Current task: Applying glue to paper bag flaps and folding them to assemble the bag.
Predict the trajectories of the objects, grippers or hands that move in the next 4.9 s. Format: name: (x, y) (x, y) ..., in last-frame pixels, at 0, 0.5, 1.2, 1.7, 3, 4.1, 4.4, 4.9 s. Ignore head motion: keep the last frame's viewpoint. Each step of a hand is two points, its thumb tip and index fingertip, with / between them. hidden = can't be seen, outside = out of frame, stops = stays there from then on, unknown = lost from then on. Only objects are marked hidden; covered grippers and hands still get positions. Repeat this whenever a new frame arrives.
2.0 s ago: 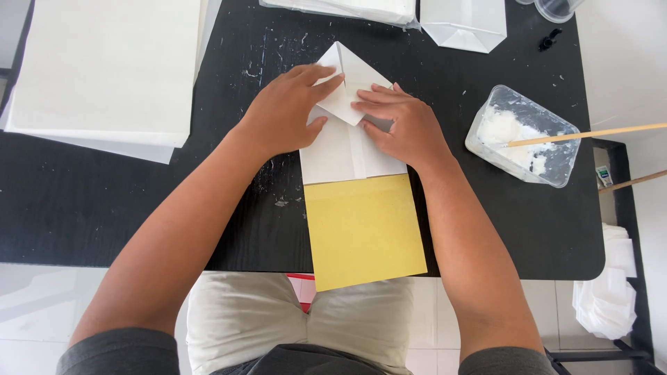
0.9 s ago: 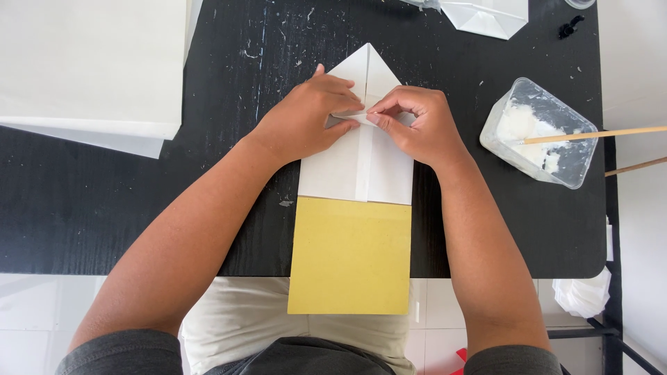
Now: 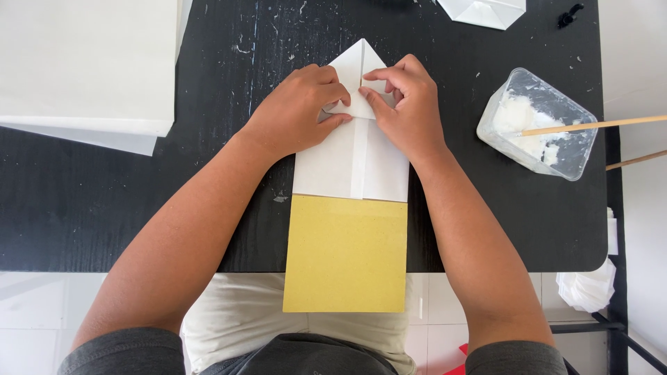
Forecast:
white and yellow paper bag: (350, 184) (346, 188) (347, 180) (344, 175) (365, 216) (375, 207) (374, 209) (367, 210)
left hand: (348, 118)/(346, 108) (343, 116)/(347, 105) (348, 95)/(325, 34) (343, 83)/(311, 22) (350, 105)/(343, 104) (337, 90)/(330, 99) (347, 99)/(355, 81) (358, 96)/(363, 69)
right hand: (364, 88)/(365, 80) (372, 85)/(398, 82) (378, 76)/(401, 68) (388, 97)/(401, 43) (341, 133)/(355, 79) (362, 116)/(374, 95) (354, 116)/(367, 96) (347, 113)/(362, 88)

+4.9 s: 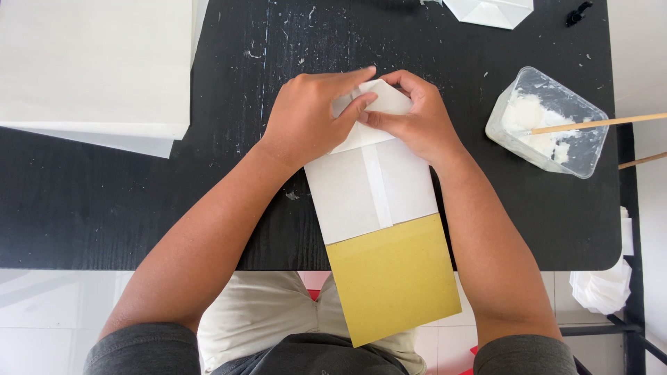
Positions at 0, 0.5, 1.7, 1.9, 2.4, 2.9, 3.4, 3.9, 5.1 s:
white and yellow paper bag: (376, 208) (374, 216) (380, 210) (383, 207) (381, 210) (377, 201) (371, 195) stops
left hand: (366, 97)/(371, 70) (355, 80)/(344, 98) (362, 99)/(361, 69) (344, 90)/(355, 85) (366, 93)/(368, 74) (371, 107)/(387, 102) (369, 88)/(370, 66) (362, 99)/(356, 54) (369, 105)/(359, 96)
right hand: (356, 113)/(370, 89) (349, 133)/(365, 105) (361, 119)/(385, 88) (366, 118)/(388, 84) (360, 119)/(382, 89) (377, 102)/(399, 79) (377, 93)/(403, 69) (389, 88)/(399, 73) (378, 89)/(405, 95)

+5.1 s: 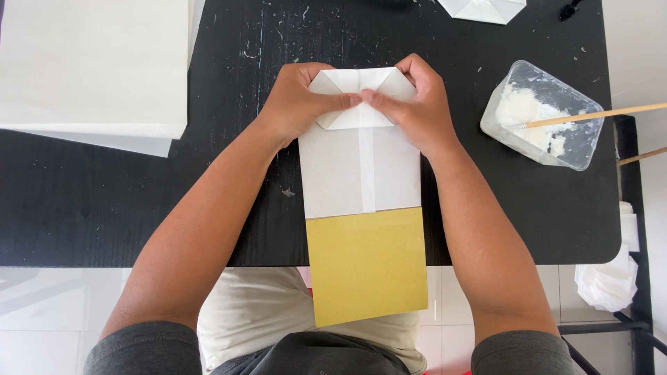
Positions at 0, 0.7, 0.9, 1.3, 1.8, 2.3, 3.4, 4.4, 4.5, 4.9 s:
white and yellow paper bag: (363, 195) (364, 190) (371, 180) (363, 172) (361, 168) stops
long wooden glue brush: (610, 112) (610, 112) (610, 112) (610, 112) (610, 112) (651, 81) outside outside outside outside
left hand: (360, 101)/(350, 92) (362, 105)/(342, 88) (374, 107)/(344, 53) (346, 108)/(345, 89) (339, 99)/(337, 86) (345, 95)/(341, 81) stops
right hand: (369, 85)/(397, 90) (368, 85)/(401, 82) (397, 63)/(410, 54) (394, 69)/(406, 52) outside (634, 84)/(646, 87) (657, 84)/(637, 86) (653, 86)/(666, 67) (655, 86)/outside outside

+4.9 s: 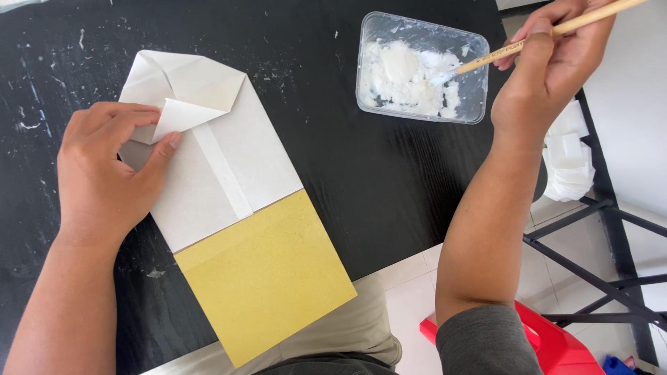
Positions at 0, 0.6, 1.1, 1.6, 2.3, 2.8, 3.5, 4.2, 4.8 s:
white and yellow paper bag: (231, 205) (231, 205) (231, 207) (217, 238) (229, 228) stops
long wooden glue brush: (561, 30) (563, 28) (572, 29) (513, 50) (159, 106) (121, 122) (105, 134) (88, 132) (86, 135)
left hand: (171, 135)/(157, 123) (171, 136)/(157, 122) (189, 149)/(141, 89) (222, 176)/(210, 125) (263, 203)/(221, 158) (277, 214)/(228, 161) (282, 223)/(240, 168) (287, 228)/(248, 170) (301, 237)/(252, 169)
right hand: (539, 20)/outside (546, 23)/(551, 6) (569, 20)/outside (498, 17)/outside (251, 77)/(263, 49) (222, 101)/(236, 67) (205, 113)/(222, 79) (210, 99)/(223, 75) (204, 106)/(216, 79)

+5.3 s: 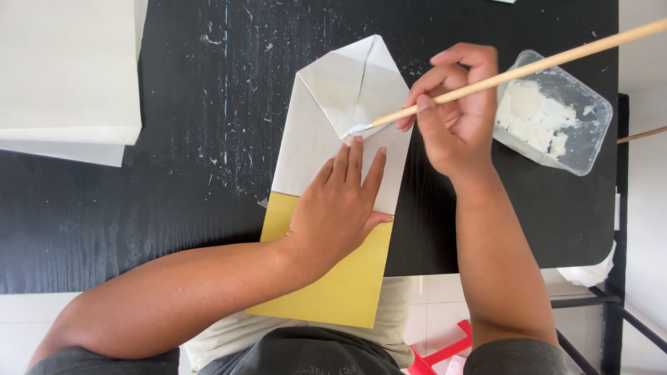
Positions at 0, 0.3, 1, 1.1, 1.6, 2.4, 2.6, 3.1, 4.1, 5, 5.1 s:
long wooden glue brush: (511, 75) (506, 84) (488, 80) (493, 79) (505, 84) (509, 71) (513, 69) (523, 73) (514, 87) (539, 86) (534, 87)
left hand: (390, 219)/(381, 150) (392, 226)/(383, 151) (395, 250)/(390, 158) (395, 250)/(390, 158) (395, 248)/(389, 158) (310, 112)/(341, 87) (320, 120)/(347, 100) (325, 122)/(346, 109) stops
right hand: (415, 92)/(440, 68) (416, 97)/(441, 69) (403, 82)/(424, 63) (406, 85)/(427, 66) (419, 93)/(440, 74) (442, 79)/(461, 63) (441, 82)/(461, 64) (454, 80)/(475, 63) (427, 107)/(450, 74) (451, 95)/(477, 65) (449, 97)/(474, 68)

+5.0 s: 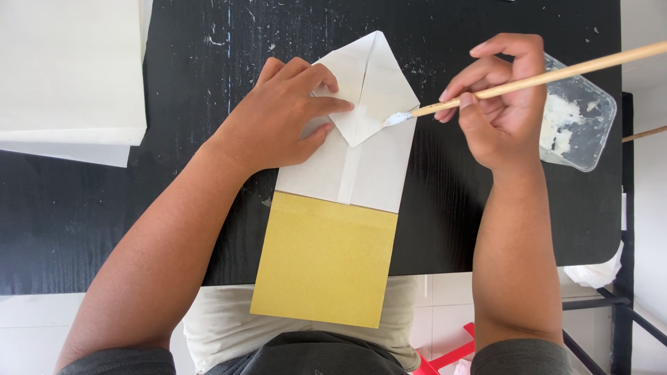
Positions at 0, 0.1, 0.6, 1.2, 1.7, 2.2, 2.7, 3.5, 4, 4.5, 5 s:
long wooden glue brush: (542, 78) (537, 79) (515, 65) (543, 66) (534, 79) (520, 88) (535, 69) (629, 93) (666, 96) stops
left hand: (328, 123)/(349, 105) (328, 123)/(349, 106) (330, 125)/(348, 105) (330, 126)/(348, 105) (331, 125)/(349, 106) (311, 106)/(348, 105) (315, 107)/(347, 101) (322, 111)/(356, 104) (324, 116)/(351, 99) (319, 119)/(339, 93) (327, 109)/(331, 97)
right hand: (454, 89)/(479, 58) (451, 91)/(475, 61) (430, 87)/(448, 67) (471, 72)/(488, 54) (446, 91)/(469, 66) (426, 103)/(445, 78) (444, 85)/(460, 69) (638, 75)/(642, 86) outside (382, 147)/(371, 90) (363, 116)/(363, 89)

